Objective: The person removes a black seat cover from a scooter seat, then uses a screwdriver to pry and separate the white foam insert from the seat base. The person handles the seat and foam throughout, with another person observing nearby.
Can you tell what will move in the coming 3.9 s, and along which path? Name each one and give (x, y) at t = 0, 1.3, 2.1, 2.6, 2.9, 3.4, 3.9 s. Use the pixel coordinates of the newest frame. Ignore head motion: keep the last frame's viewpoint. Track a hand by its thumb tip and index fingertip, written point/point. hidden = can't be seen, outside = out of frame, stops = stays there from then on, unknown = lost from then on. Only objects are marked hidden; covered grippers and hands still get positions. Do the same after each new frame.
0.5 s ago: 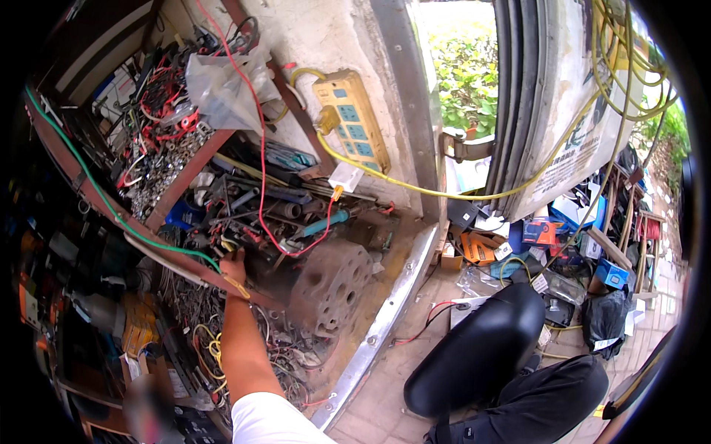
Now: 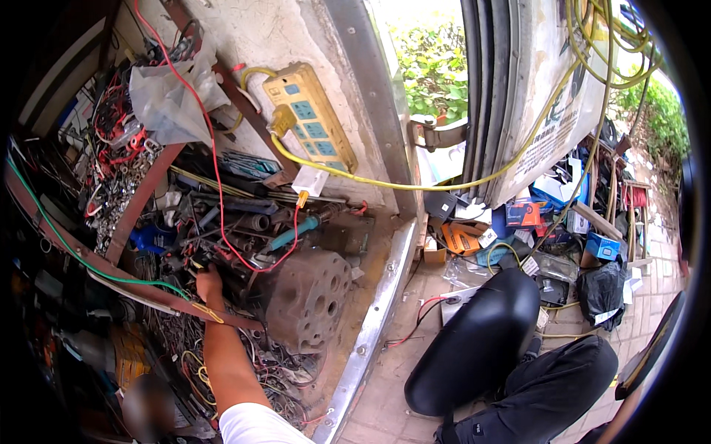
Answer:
left hand: (212, 261)/(207, 270) (653, 314)/(653, 297) unknown

